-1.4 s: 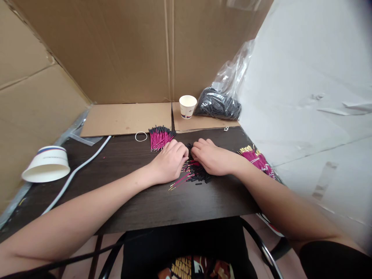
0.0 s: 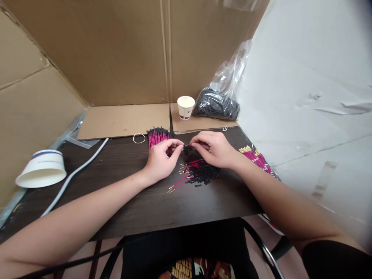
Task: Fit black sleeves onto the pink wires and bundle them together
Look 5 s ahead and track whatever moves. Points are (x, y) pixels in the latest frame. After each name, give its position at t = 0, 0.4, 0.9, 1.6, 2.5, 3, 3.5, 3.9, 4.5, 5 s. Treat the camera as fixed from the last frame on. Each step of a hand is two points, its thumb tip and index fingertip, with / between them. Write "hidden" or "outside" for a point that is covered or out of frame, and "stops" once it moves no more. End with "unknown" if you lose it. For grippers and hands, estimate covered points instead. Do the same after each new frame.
pink wire with gold tip: (188, 145) (188, 146) (188, 146) (189, 146) (168, 145) hidden hidden hidden hidden hidden
pink wire with gold tip: hidden hidden hidden hidden hidden (188, 163) (187, 154) (188, 147) (191, 151) (192, 148)
short black sleeve: (184, 145) (185, 146) (186, 146) (188, 139) (169, 136) hidden hidden hidden hidden hidden
left hand: (182, 147)/(183, 146) (183, 148)/(184, 148) (183, 149)/(185, 149) (187, 152)/(186, 149) (161, 142)/(156, 149) (171, 148)/(167, 152) (178, 156)/(176, 158) (178, 156)/(179, 158) (180, 157)/(180, 159) (186, 161)/(188, 147)
right hand: (194, 144)/(192, 148) (193, 146)/(191, 149) (191, 146)/(191, 151) (189, 143)/(190, 146) (194, 163)/(194, 163) (192, 163)/(194, 164) (193, 153)/(193, 156) (194, 146)/(190, 149) (196, 152)/(196, 153) (197, 149)/(197, 150)

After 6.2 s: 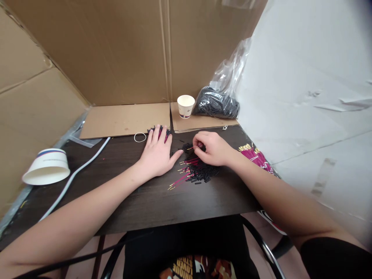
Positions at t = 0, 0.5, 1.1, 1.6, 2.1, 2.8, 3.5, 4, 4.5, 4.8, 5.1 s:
left hand: (182, 150)/(172, 136) (173, 155)/(175, 151) (172, 153)/(173, 153) (177, 150)/(179, 154) (178, 149)/(179, 153) (180, 149)/(179, 154) (183, 147)/(182, 153) stops

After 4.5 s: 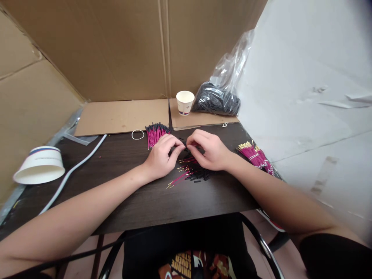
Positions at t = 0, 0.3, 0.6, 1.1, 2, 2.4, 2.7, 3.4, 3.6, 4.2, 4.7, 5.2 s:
pink wire with gold tip: (187, 146) (187, 146) (187, 146) (188, 140) (161, 141) (162, 138) hidden hidden hidden hidden hidden hidden
left hand: (183, 146)/(182, 151) (183, 145)/(182, 150) (183, 146)/(182, 150) (184, 149)/(183, 143) (164, 137)/(159, 145) (162, 139)/(158, 145) (170, 142)/(170, 144) (176, 144)/(177, 142) (177, 145)/(178, 142) (178, 145)/(179, 144) (181, 149)/(186, 147) (182, 150)/(182, 153)
right hand: (191, 146)/(190, 149) (192, 145)/(191, 149) (192, 146)/(191, 149) (191, 140)/(191, 142) (192, 145)/(188, 143) (189, 147)/(185, 144) (182, 157)/(179, 143) (183, 157)/(181, 146) (182, 160)/(183, 150) (186, 160)/(184, 152) (196, 152)/(195, 154) (194, 156)/(194, 158)

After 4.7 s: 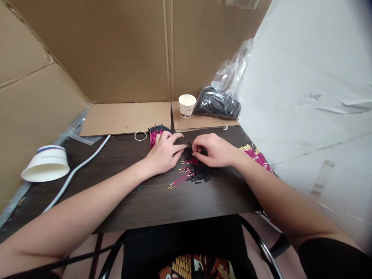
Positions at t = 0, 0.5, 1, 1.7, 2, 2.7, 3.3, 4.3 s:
pink wire with gold tip: hidden (190, 160) (190, 159) (189, 148) (191, 140) (188, 142) stops
left hand: (183, 150)/(187, 149) (184, 151)/(184, 154) (182, 150)/(182, 153) (176, 142)/(177, 145) (176, 142)/(177, 146) (178, 144)/(179, 147) (178, 143)/(180, 145) (179, 142)/(180, 142)
right hand: (197, 154)/(196, 155) (196, 157)/(195, 160) (193, 156)/(195, 158) (196, 145)/(192, 150) (198, 140)/(196, 144) (195, 142)/(192, 145) (194, 143)/(190, 146) (191, 143)/(189, 146)

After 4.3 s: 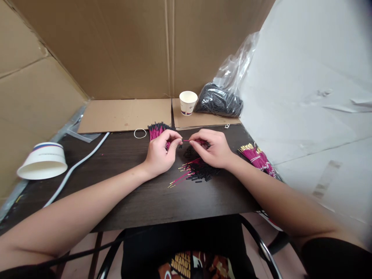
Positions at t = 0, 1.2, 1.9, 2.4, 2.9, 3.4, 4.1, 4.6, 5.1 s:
pink wire with gold tip: (187, 140) (173, 131) (167, 136) hidden hidden hidden hidden hidden hidden
short black sleeve: (184, 140) (175, 122) hidden hidden hidden hidden hidden hidden hidden
left hand: (180, 140)/(180, 140) (173, 137)/(167, 147) (166, 140)/(161, 147) (175, 146)/(171, 153) (183, 151)/(183, 152) (180, 148)/(182, 144) (184, 149)/(184, 150) (183, 149)/(179, 139) (184, 150)/(186, 146)
right hand: (192, 142)/(190, 145) (190, 147)/(187, 143) (193, 149)/(190, 150) (193, 149)/(192, 152) (194, 149)/(193, 151) (193, 150)/(194, 153) (198, 181)/(188, 176) unknown

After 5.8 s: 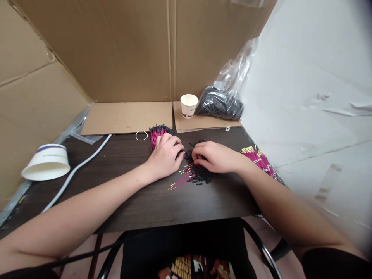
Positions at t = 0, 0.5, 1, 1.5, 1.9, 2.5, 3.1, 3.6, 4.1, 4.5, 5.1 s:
pink wire with gold tip: (191, 164) (190, 161) (189, 143) (189, 141) (189, 142) (189, 143) (189, 144) (190, 142) (190, 146) (177, 137) (171, 139)
short black sleeve: hidden hidden (181, 143) (182, 143) (183, 142) (185, 144) (185, 145) (185, 142) (193, 138) (179, 129) hidden
left hand: (184, 151)/(184, 152) (182, 149)/(182, 152) (178, 142)/(179, 145) (179, 143)/(180, 146) (180, 144)/(180, 146) (182, 145)/(182, 148) (183, 145)/(183, 148) (184, 147)/(183, 139) (188, 152)/(186, 156) (177, 144)/(172, 153) (174, 146)/(169, 154)
right hand: (198, 161)/(198, 164) (198, 157)/(198, 161) (197, 142)/(192, 144) (198, 140)/(193, 143) (199, 140)/(193, 143) (197, 143)/(189, 146) (196, 143)/(190, 146) (196, 140)/(192, 142) (189, 144)/(191, 146) (196, 143)/(194, 141) (192, 164)/(193, 167)

